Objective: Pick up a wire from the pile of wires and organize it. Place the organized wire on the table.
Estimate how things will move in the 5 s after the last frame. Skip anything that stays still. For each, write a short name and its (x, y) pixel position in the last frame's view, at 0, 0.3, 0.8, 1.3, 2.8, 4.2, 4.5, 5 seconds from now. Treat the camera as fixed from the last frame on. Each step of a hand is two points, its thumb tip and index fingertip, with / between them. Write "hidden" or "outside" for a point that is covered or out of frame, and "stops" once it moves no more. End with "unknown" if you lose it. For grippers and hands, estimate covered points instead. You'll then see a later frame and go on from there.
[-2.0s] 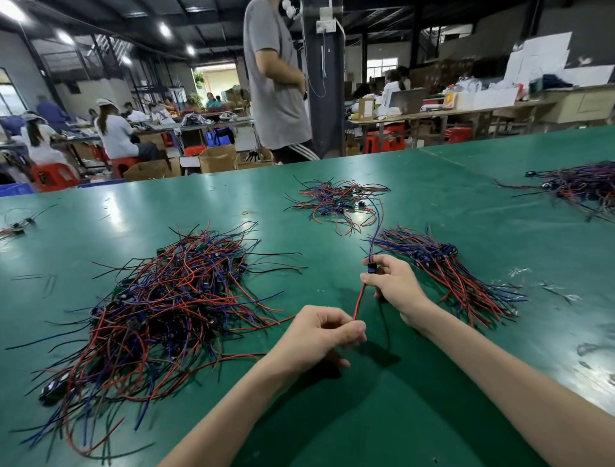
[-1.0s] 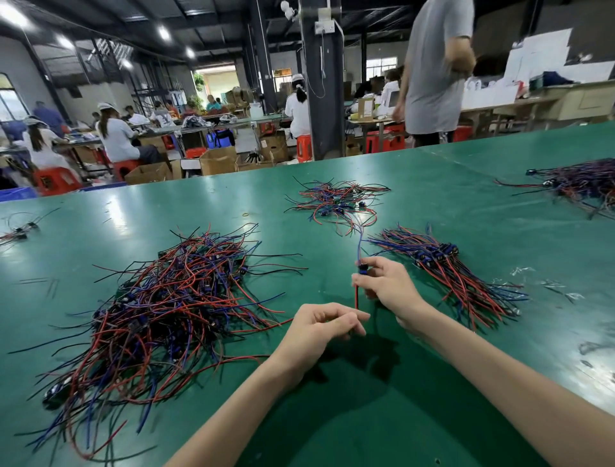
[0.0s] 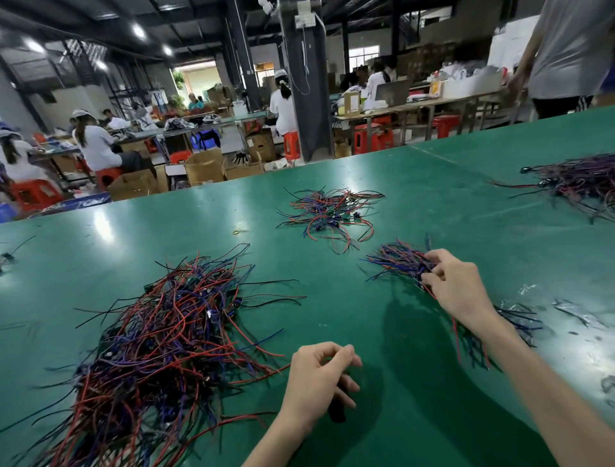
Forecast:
short wire with black connector: hidden hidden hidden hidden (326, 311) hidden (349, 290) hidden
left hand: (351, 347)/(359, 368) (348, 345)/(357, 366) (341, 340)/(348, 360) (223, 287)/(231, 282) (332, 318)/(329, 296) (327, 340)/(340, 339) (344, 345)/(352, 338) (354, 353)/(362, 341)
right hand: (424, 276)/(424, 262) (435, 284)/(429, 275) (450, 292)/(442, 286) (387, 326)/(377, 322) (331, 318)/(324, 334) (283, 277)/(281, 273) (328, 281)/(334, 290) (271, 270)/(279, 261)

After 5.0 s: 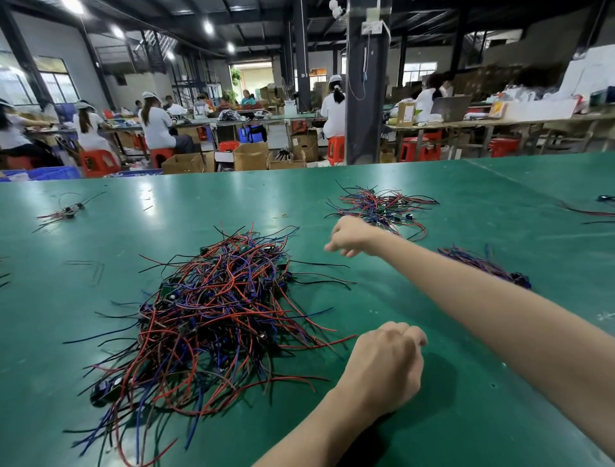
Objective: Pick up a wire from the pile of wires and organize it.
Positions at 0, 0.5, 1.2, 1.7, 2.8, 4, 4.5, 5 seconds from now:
loose black wire: (319, 264) (299, 268) (345, 227) hidden hidden hidden hidden hidden
red and blue wire with black connector: hidden hidden hidden hidden (295, 274) (389, 305) (378, 306) (387, 310)
left hand: (413, 337)/(421, 328) (404, 343)/(400, 342) (412, 339)/(418, 335) (412, 340)/(419, 336) (401, 348)/(398, 344) (375, 299)/(388, 292) (372, 294)/(376, 299) (378, 292)/(381, 300)
right hand: (328, 248)/(335, 242) (296, 271)/(301, 265) (353, 237)/(352, 236) (340, 302)/(333, 292) (290, 279)/(299, 272) (392, 303)/(381, 300) (382, 337)/(379, 313) (380, 318)/(382, 319)

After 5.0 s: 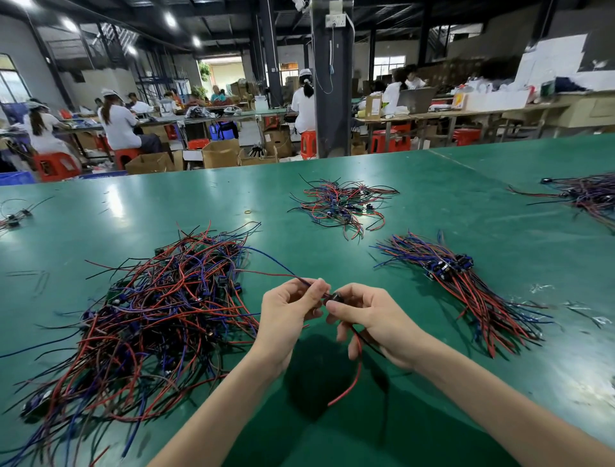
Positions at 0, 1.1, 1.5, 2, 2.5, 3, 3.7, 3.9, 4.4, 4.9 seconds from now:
red and blue wire with black connector: (332, 299) (341, 326) (341, 328) (345, 333) (345, 336) (342, 338) (345, 337) (345, 338) (352, 330) (351, 333)
left hand: (323, 283)/(326, 290) (337, 299)/(322, 308) (334, 293)/(320, 307) (328, 284)/(309, 298) (314, 282)/(293, 295) (298, 269)/(283, 285) (266, 259)/(259, 277) (276, 264)/(262, 279) (278, 256)/(267, 273) (267, 258)/(260, 275)
right hand: (325, 307)/(327, 309) (333, 326)/(327, 340) (330, 321)/(325, 339) (326, 316)/(322, 341) (325, 323)/(324, 344) (322, 324)/(322, 345) (325, 323)/(326, 345) (323, 329)/(325, 350) (332, 320)/(332, 341) (330, 323)/(333, 344)

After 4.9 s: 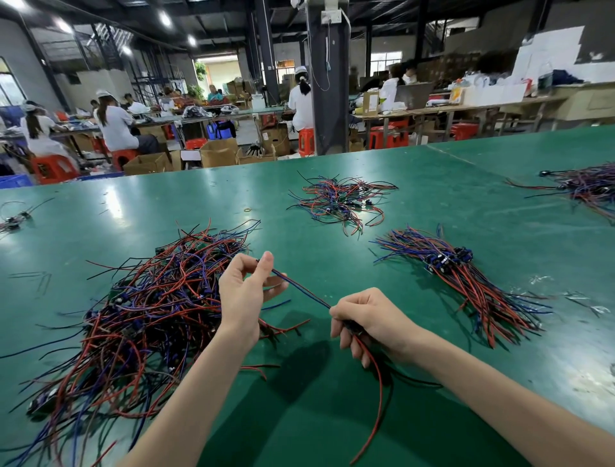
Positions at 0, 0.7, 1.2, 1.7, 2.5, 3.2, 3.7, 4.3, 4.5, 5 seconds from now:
red and blue wire with black connector: (353, 326) (344, 338) (348, 333) (342, 335) (331, 300) (327, 286) (325, 279) (309, 266) (297, 269) (282, 271)
left hand: (269, 254)/(261, 271) (269, 254)/(261, 271) (272, 253)/(264, 272) (268, 255)/(261, 272) (283, 255)/(289, 263) (323, 278)/(330, 282) (322, 276)/(328, 277) (304, 261)/(311, 265) (294, 262)/(297, 266) (280, 264)/(283, 267)
right hand: (332, 317)/(335, 337) (320, 328)/(324, 353) (326, 324)/(330, 345) (319, 326)/(326, 349) (327, 313)/(322, 301) (333, 299)/(330, 313) (330, 290)/(345, 320) (339, 299)/(328, 312) (332, 301)/(328, 321) (320, 319)/(317, 339)

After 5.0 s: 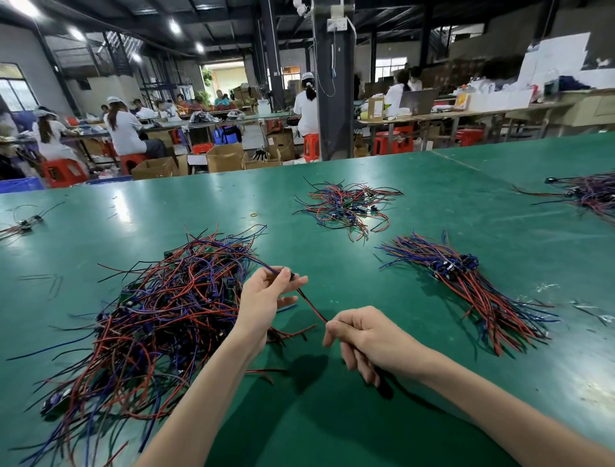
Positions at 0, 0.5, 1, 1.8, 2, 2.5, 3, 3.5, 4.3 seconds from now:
red and blue wire with black connector: (289, 276) (283, 276) (279, 271) (282, 273) (281, 274) (287, 280) (284, 273) (318, 285) (453, 249)
left hand: (287, 269)/(290, 273) (278, 268)/(282, 273) (273, 262)/(279, 266) (277, 262)/(281, 267) (277, 264)/(281, 269) (285, 270)/(288, 276) (281, 264)/(285, 274) (318, 280)/(324, 288) (322, 288)/(333, 287)
right hand: (327, 325)/(324, 344) (322, 334)/(317, 351) (332, 340)/(313, 346) (324, 361)/(331, 361) (323, 360)/(333, 362) (327, 345)/(329, 353) (342, 356)/(354, 365) (333, 308)/(332, 340) (452, 259)/(448, 268)

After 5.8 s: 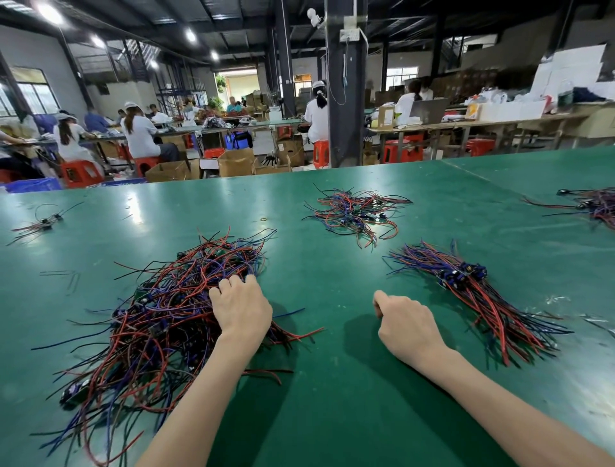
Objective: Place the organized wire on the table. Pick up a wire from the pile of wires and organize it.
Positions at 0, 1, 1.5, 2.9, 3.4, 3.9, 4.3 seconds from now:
red and blue wire with black connector: hidden (363, 304) (365, 302) (366, 314) (361, 314) (368, 325) (373, 326)
left hand: (257, 290)/(250, 286) (372, 313)/(356, 298) (366, 308)/(361, 298) (363, 301)/(357, 303) (352, 293)/(356, 297) (354, 298)/(357, 288) (341, 285)/(338, 291)
right hand: (395, 317)/(383, 311) (362, 287)/(359, 302) (360, 295)/(362, 298) (360, 290)/(343, 306) (350, 314)/(351, 314) (352, 316)/(355, 321) (353, 318)/(361, 326)

